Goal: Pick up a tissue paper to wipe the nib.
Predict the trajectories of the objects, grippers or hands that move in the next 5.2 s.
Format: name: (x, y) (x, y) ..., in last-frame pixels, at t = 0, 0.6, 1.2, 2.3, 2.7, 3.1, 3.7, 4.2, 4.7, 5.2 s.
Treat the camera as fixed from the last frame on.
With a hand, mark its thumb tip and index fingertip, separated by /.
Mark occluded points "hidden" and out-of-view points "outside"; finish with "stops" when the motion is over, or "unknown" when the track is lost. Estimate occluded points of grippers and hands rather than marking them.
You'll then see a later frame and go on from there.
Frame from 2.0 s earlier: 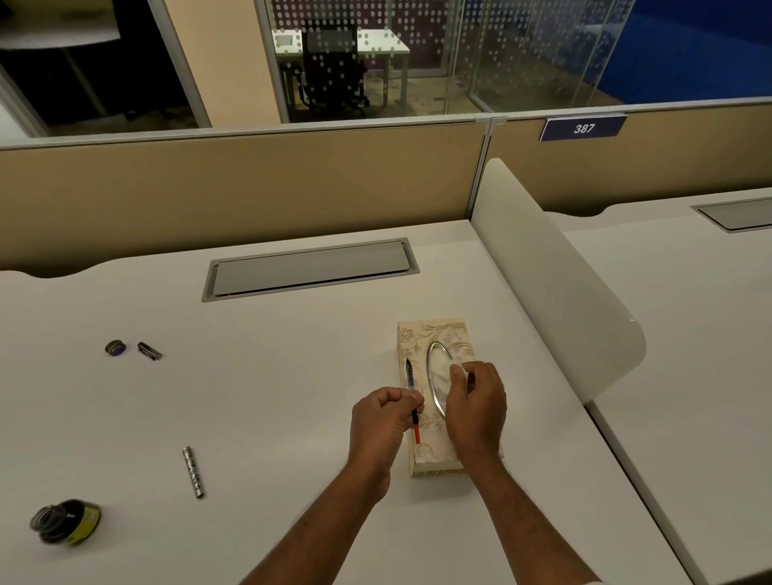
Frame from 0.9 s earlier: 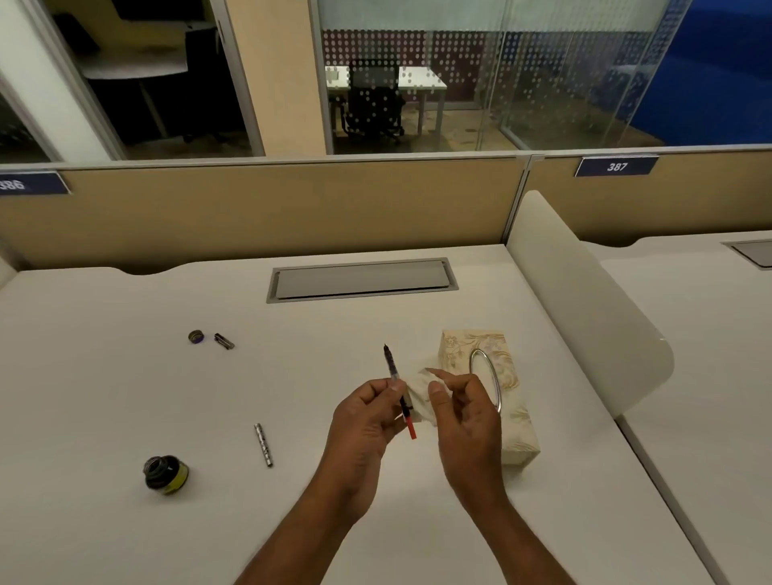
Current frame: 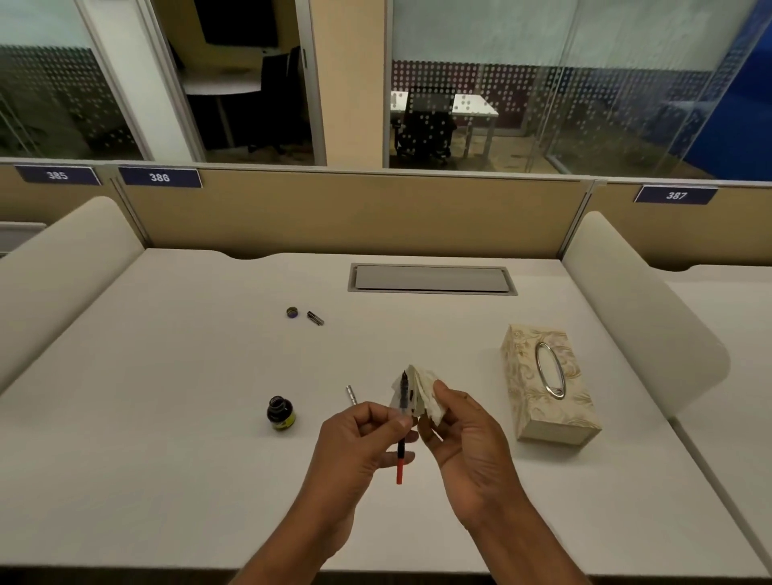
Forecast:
white tissue paper: (420, 393) (401, 407) (417, 418) (431, 440) (443, 450) (452, 454) (467, 431) (464, 429) (487, 453) (505, 463)
pen nib section with red-tipped converter: (402, 426) (387, 446) (390, 455) (394, 470) (399, 478) (403, 522) (432, 483) (441, 468) (433, 498) hidden
left hand: (409, 418)/(412, 425) (391, 435)/(391, 445) (395, 446)/(395, 456) (434, 454)/(421, 485) (432, 466)/(432, 482) (431, 470)/(448, 484) (440, 469)/(451, 482) (443, 460)/(458, 472) (468, 487)/(471, 466) (467, 483)/(475, 473)
right hand: (431, 393)/(429, 395) (411, 403)/(388, 392) (426, 404)/(408, 397) (454, 422)/(426, 408) (457, 425)/(443, 415) (462, 427)/(452, 421) (480, 419)/(446, 396) (483, 450)/(436, 406) (516, 460)/(472, 414) (545, 464)/(506, 418)

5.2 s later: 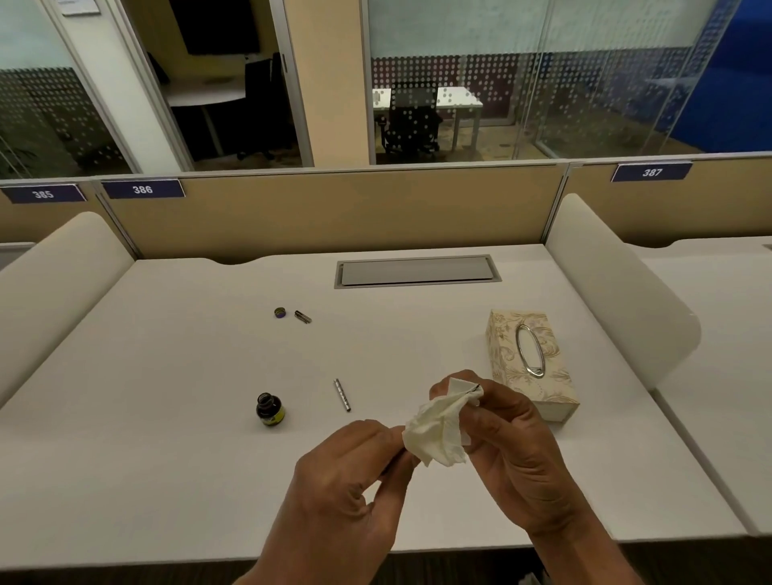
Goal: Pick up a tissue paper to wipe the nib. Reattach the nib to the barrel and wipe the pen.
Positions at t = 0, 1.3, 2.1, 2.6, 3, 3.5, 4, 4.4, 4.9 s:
white tissue paper: (442, 426) (433, 405) (443, 383) (356, 421) (284, 435) (278, 457) (292, 448) (290, 428) (291, 400)
pen nib section with red-tipped converter: hidden (409, 467) (387, 438) (320, 422) (255, 450) (266, 475) (299, 460) (292, 439) (295, 415)
left hand: (413, 449)/(424, 440) (432, 482)/(439, 482) (403, 446)/(409, 446) (320, 424)/(337, 410) (253, 450)/(270, 426) (265, 484)/(284, 463) (301, 462)/(313, 450) (294, 440)/(301, 437) (298, 410)/(302, 409)
right hand: (471, 422)/(448, 387) (449, 392)/(427, 380) (463, 380)/(451, 369) (375, 417)/(373, 401) (307, 438)/(310, 425) (292, 448)/(294, 445) (310, 446)/(304, 449) (338, 400)/(333, 402) (343, 393)/(350, 399)

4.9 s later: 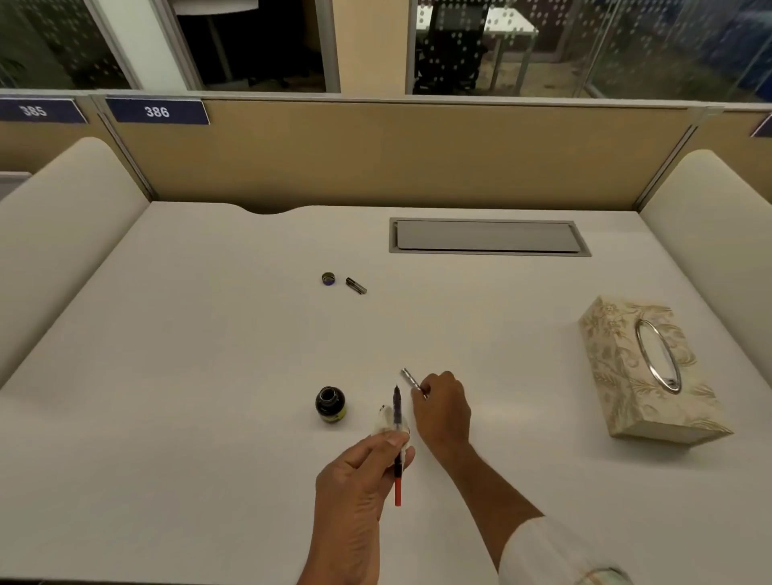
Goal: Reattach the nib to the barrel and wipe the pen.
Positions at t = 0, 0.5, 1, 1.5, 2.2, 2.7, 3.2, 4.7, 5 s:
white tissue paper: (391, 422) (401, 373) (450, 363) (499, 391) (523, 381) (498, 395) (478, 411) (503, 429) (501, 424)
pen nib section with red-tipped converter: (398, 445) (401, 380) (449, 370) (500, 383) (520, 410) (478, 411) (452, 415) (467, 432) (467, 427)
patterned silver pen barrel: (415, 384) (459, 437) (492, 487) (527, 481) (552, 485) (600, 512) (574, 511) (574, 513) (543, 488)
left hand: (402, 439)/(407, 436) (398, 382)/(406, 373) (450, 377)/(453, 356) (512, 425)/(518, 389) (549, 439)/(526, 367) (501, 441)/(498, 379) (473, 443)/(473, 384) (491, 450)/(504, 405) (493, 456)/(497, 398)
right hand: (417, 388)/(424, 395) (460, 466)/(462, 472) (491, 523)/(503, 538) (524, 517)/(533, 529) (546, 513)/(554, 505) (566, 507)/(560, 496) (551, 500)/(534, 508) (542, 488)/(533, 506) (547, 471)/(525, 509)

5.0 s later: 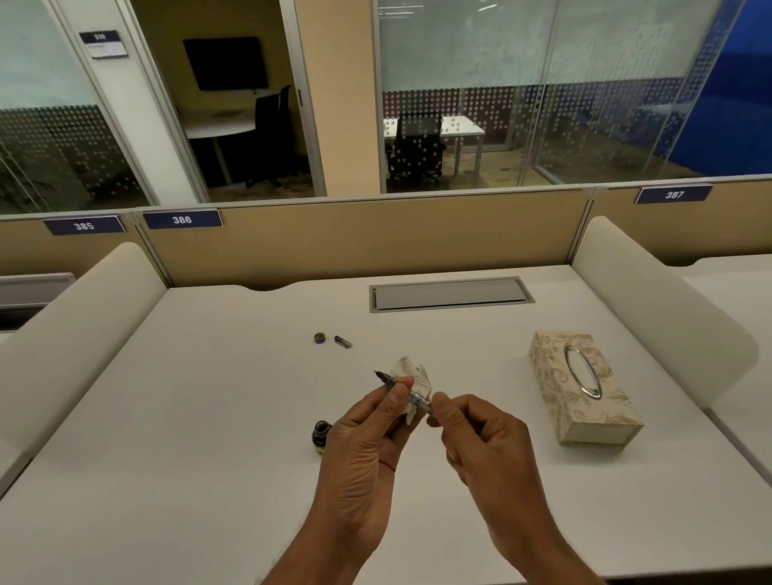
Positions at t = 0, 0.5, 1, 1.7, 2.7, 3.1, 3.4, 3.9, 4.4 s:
white tissue paper: (411, 380) (410, 386) (409, 385) (404, 387) (381, 412) (343, 426) (341, 434) (335, 431) (332, 440)
pen nib section with red-tipped converter: (393, 384) (392, 390) (393, 389) (388, 391) (379, 409) (351, 434) (352, 441) (352, 437) (343, 445)
patterned silver pen barrel: (434, 410) (446, 425) (426, 414) (423, 415) (396, 439) (371, 482) (369, 492) (364, 466) (359, 473)
left hand: (404, 392)/(412, 370) (398, 395)/(408, 377) (401, 398)/(413, 376) (396, 398)/(407, 375) (382, 424)/(387, 408) (346, 440)/(348, 428) (345, 454)/(346, 443) (351, 455)/(342, 440) (346, 461)/(337, 445)
right hand: (436, 401)/(428, 426) (418, 419)/(429, 423) (431, 407)/(426, 437) (425, 410)/(427, 438) (393, 444)/(391, 442) (362, 464)/(360, 464) (357, 476)/(360, 473) (357, 471)/(357, 462) (350, 481)/(351, 471)

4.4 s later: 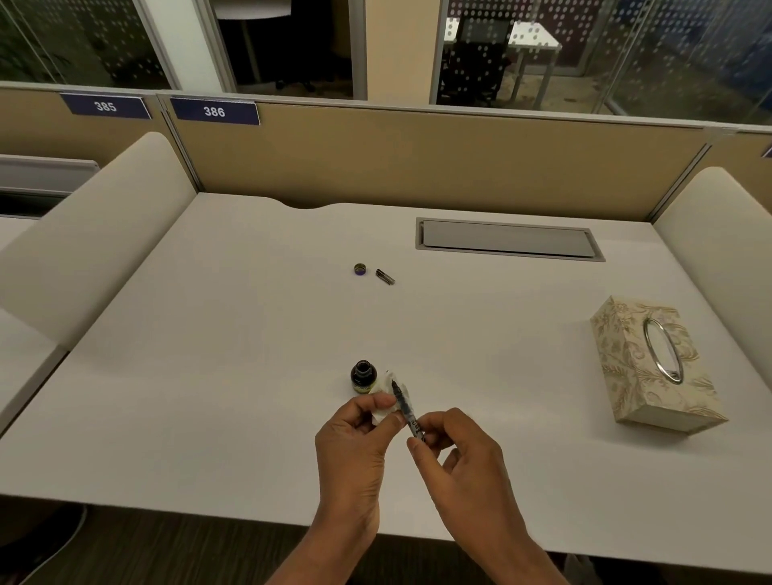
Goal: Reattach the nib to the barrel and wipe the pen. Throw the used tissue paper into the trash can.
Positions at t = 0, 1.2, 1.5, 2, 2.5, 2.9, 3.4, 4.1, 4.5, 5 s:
white tissue paper: (392, 393) (352, 419) (351, 415) (341, 425) (340, 424) (348, 419) (421, 475) outside outside outside
pen nib section with red-tipped converter: (401, 399) (410, 385) stops
patterned silver pen barrel: (419, 433) (416, 406) (416, 405) (416, 406) (416, 412) stops
left hand: (406, 418)/(397, 400) (363, 430)/(359, 419) (361, 424)/(360, 415) (343, 432)/(337, 403) (341, 429)/(335, 407) (347, 426)/(342, 407) (414, 475)/(414, 453) outside outside outside
right hand: (410, 441)/(415, 432) (412, 407)/(415, 399) (411, 403)/(414, 405) (409, 404)/(419, 398) (404, 411)/(421, 391) (404, 409)/(423, 388) (436, 476)/(445, 451) outside outside outside

